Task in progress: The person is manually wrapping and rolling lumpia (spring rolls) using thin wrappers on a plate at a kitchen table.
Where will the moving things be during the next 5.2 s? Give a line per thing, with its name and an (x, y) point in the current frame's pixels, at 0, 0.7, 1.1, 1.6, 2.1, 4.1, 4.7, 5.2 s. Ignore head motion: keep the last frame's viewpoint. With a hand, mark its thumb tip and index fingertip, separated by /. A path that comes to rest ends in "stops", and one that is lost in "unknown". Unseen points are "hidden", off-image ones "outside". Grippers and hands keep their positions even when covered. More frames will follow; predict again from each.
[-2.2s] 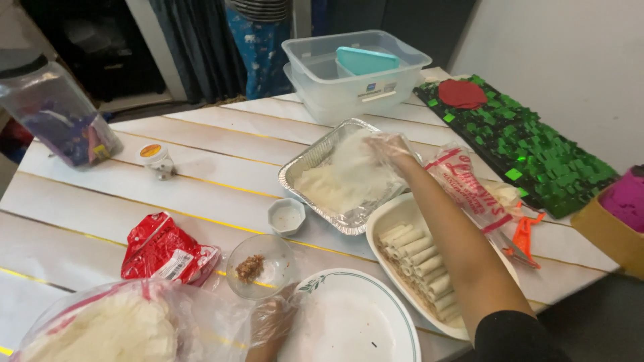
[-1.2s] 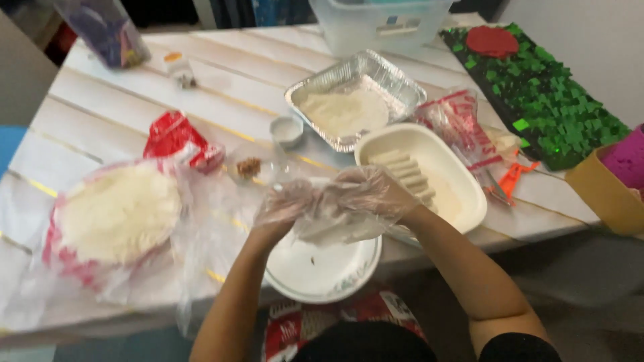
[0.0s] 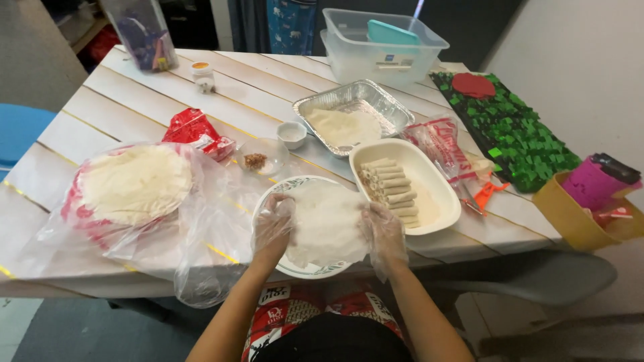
thin white lumpia wrapper: (327, 224) (305, 231) (307, 235) (312, 230) (316, 225) (301, 210) (293, 206) (293, 206)
left hand: (289, 215)/(294, 204) (273, 212)/(270, 215) (268, 217)/(265, 220) (307, 195)/(306, 190) (290, 191)/(277, 191) (266, 189)/(275, 191) (244, 202)/(243, 191) (247, 174)/(245, 164)
right hand: (362, 208)/(364, 202) (319, 219)/(319, 200) (312, 205)/(313, 203) (315, 214)/(319, 191) (334, 202)/(333, 186) unknown

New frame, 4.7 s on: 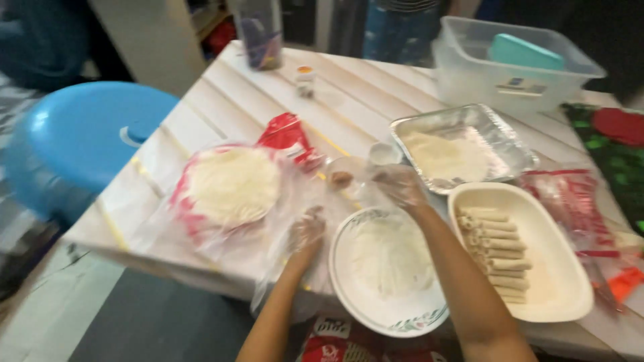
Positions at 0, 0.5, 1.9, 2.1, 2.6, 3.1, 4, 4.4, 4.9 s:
left hand: (320, 223)/(322, 211) (332, 195)/(333, 184) (343, 185)/(329, 179) (342, 183)/(328, 176) (342, 171)/(329, 179) (341, 163)/(332, 180) (343, 175)/(329, 178) (339, 183)/(329, 171) (340, 186)/(334, 178)
right hand: (369, 176)/(371, 175) (338, 192)/(347, 195) (345, 190)/(348, 187) (345, 167)/(349, 168) (350, 166)/(349, 154) (356, 163)/(354, 161) (353, 176)/(355, 176) (332, 176)/(337, 175) (357, 171)/(355, 166)

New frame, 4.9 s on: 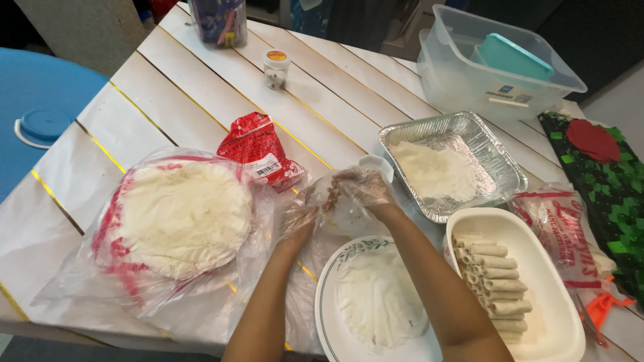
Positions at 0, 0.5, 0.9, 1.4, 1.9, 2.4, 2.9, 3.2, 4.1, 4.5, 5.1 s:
right hand: (341, 183)/(337, 177) (339, 193)/(336, 184) (331, 190)/(335, 187) (335, 189)/(333, 182) (339, 194)/(338, 190) (331, 215)/(333, 206) (341, 190)/(336, 186) (348, 193)/(337, 192) (343, 195)/(333, 193) (344, 194)/(333, 186) (340, 193)/(338, 192)

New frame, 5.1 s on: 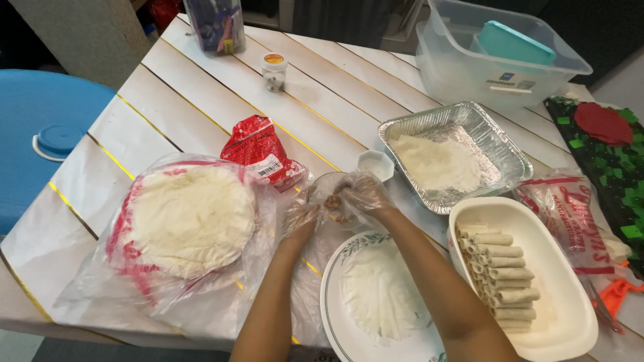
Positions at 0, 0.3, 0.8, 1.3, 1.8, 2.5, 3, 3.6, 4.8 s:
portion of brown meat filling: hidden (344, 183) (343, 182) (427, 232) (434, 309) (429, 305) (396, 301) hidden (405, 304)
left hand: (327, 189)/(317, 196) (328, 189)/(313, 194) (328, 194)/(313, 193) (313, 214)/(301, 202) (377, 331)/(381, 316) (370, 320)/(375, 304) (383, 316)/(381, 302) (374, 316)/(374, 303) (375, 314)/(375, 304)
right hand: (341, 190)/(339, 189) (348, 185)/(345, 182) (343, 194)/(336, 185) (409, 234)/(405, 221) (425, 311)/(419, 308) (416, 311)/(413, 303) (398, 306)/(398, 295) (409, 310)/(405, 293) (415, 315)/(415, 302)

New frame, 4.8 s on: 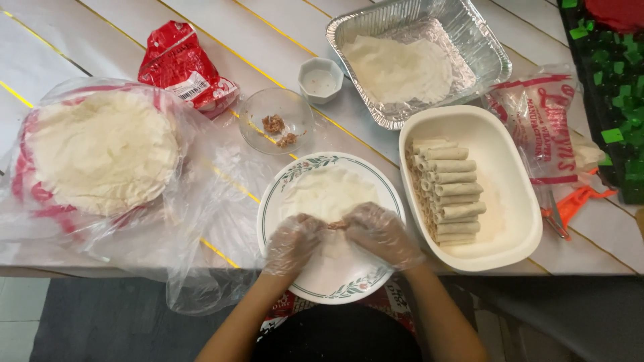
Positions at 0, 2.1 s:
left hand: (319, 235)/(320, 226) (366, 257)/(380, 250)
right hand: (341, 235)/(342, 222) (356, 215)/(351, 206)

